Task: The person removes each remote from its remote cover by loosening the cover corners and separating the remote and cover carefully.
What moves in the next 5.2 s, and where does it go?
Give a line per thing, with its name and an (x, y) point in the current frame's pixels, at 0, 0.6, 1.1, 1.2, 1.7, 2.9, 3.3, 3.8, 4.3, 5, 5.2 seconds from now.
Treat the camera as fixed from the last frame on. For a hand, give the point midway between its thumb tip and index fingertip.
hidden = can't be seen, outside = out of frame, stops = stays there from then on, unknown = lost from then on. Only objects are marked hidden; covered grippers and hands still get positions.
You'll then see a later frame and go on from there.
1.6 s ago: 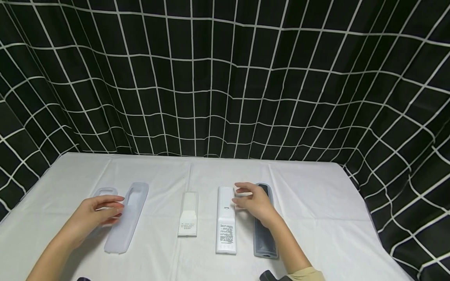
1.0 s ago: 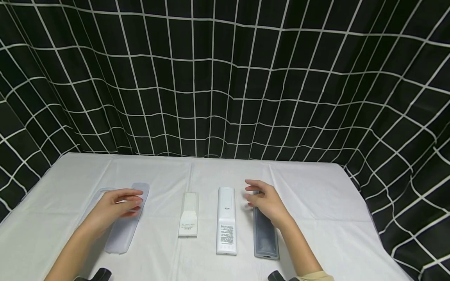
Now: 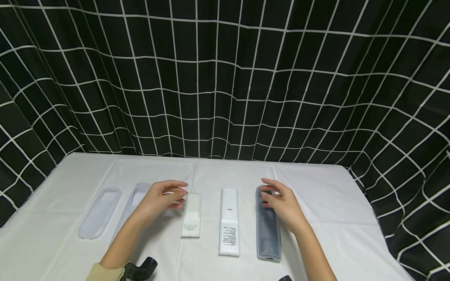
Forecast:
left hand: (199, 185) (219, 184) (235, 185) (237, 185) (248, 185) (266, 188) (266, 194) (268, 192) (269, 189) stops
right hand: (269, 183) (274, 183) (277, 183) (278, 182) (280, 184) (280, 188) (280, 191) (280, 191) (282, 187) (282, 183) (282, 182)

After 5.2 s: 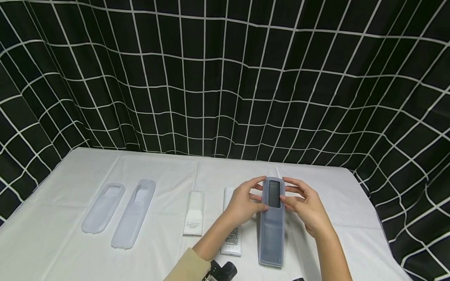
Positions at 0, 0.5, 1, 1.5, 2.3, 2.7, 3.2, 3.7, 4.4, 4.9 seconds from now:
black remote control: (272, 220) (273, 220) (273, 220) (273, 218) (273, 207) (274, 205) (274, 208) (275, 209) (275, 213) (275, 215)
translucent silicone remote cover: (272, 221) (273, 220) (273, 220) (273, 220) (273, 209) (273, 207) (273, 211) (273, 213) (273, 217) (273, 219)
left hand: (273, 188) (273, 187) (274, 188) (274, 187) (275, 182) (276, 179) (278, 178) (279, 180) (280, 187) (278, 188)
right hand: (286, 183) (287, 182) (287, 181) (288, 180) (291, 177) (291, 177) (293, 180) (295, 183) (296, 190) (296, 189)

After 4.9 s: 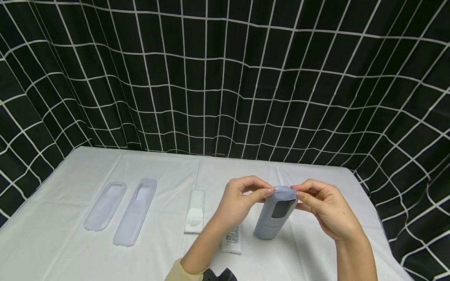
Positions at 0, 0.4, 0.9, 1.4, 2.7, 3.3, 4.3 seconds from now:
left hand: (278, 186) (278, 186) (277, 184) (275, 183) (274, 178) stops
right hand: (296, 188) (295, 187) (294, 186) (291, 184) (293, 178) (293, 181) (290, 184)

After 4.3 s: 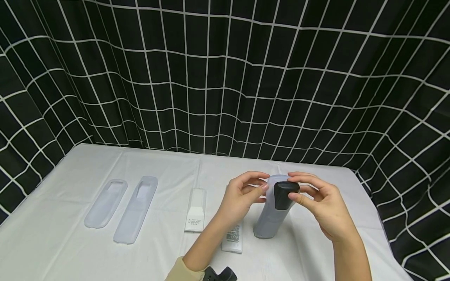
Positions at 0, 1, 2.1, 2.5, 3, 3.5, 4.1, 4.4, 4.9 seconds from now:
black remote control: (277, 207) (286, 196) (289, 186) (282, 187) (275, 188) stops
translucent silicone remote cover: (273, 212) (280, 199) (282, 188) (275, 189) (270, 190) (266, 190) (264, 186) stops
left hand: (274, 179) (279, 188) (273, 189) (267, 192) (262, 194) (254, 192) (247, 179) stops
right hand: (292, 184) (310, 168) (324, 166) (317, 166) (309, 167) (304, 176) (302, 184) stops

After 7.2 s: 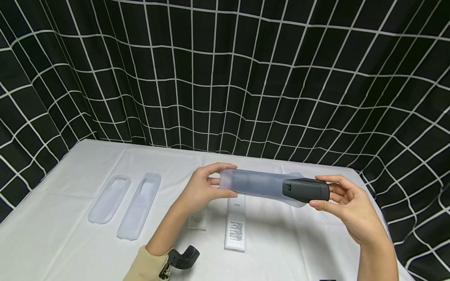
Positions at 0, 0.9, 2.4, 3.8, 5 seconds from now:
black remote control: (282, 187) (284, 187) (288, 187) (293, 185) (297, 183)
translucent silicone remote cover: (262, 184) (261, 184) (257, 182) stops
left hand: (245, 178) (243, 177) (239, 174) (235, 172) (236, 178)
right hand: (315, 186) (317, 188) (320, 188) (326, 187) (328, 175)

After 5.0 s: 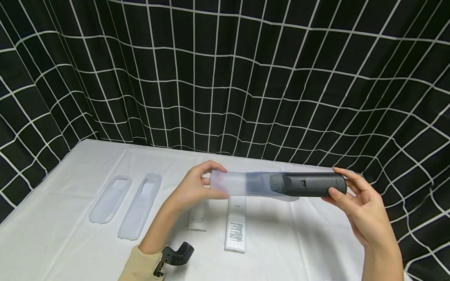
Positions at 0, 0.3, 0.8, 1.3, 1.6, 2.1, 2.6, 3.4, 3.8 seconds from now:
black remote control: (297, 184) (300, 183) (304, 184) (303, 186) (305, 187) (301, 188) (301, 186) (313, 186) (317, 186)
translucent silicone remote cover: (255, 184) (259, 186) (266, 195) (268, 202) (268, 208) (266, 214) (268, 217) (272, 217) (271, 217)
left hand: (237, 180) (241, 186) (256, 197) (262, 198) (263, 201) (268, 204) (270, 206) stops
right hand: (328, 177) (332, 169) (332, 166) (330, 165) (332, 165) (329, 165) (324, 164) (338, 165) (344, 165)

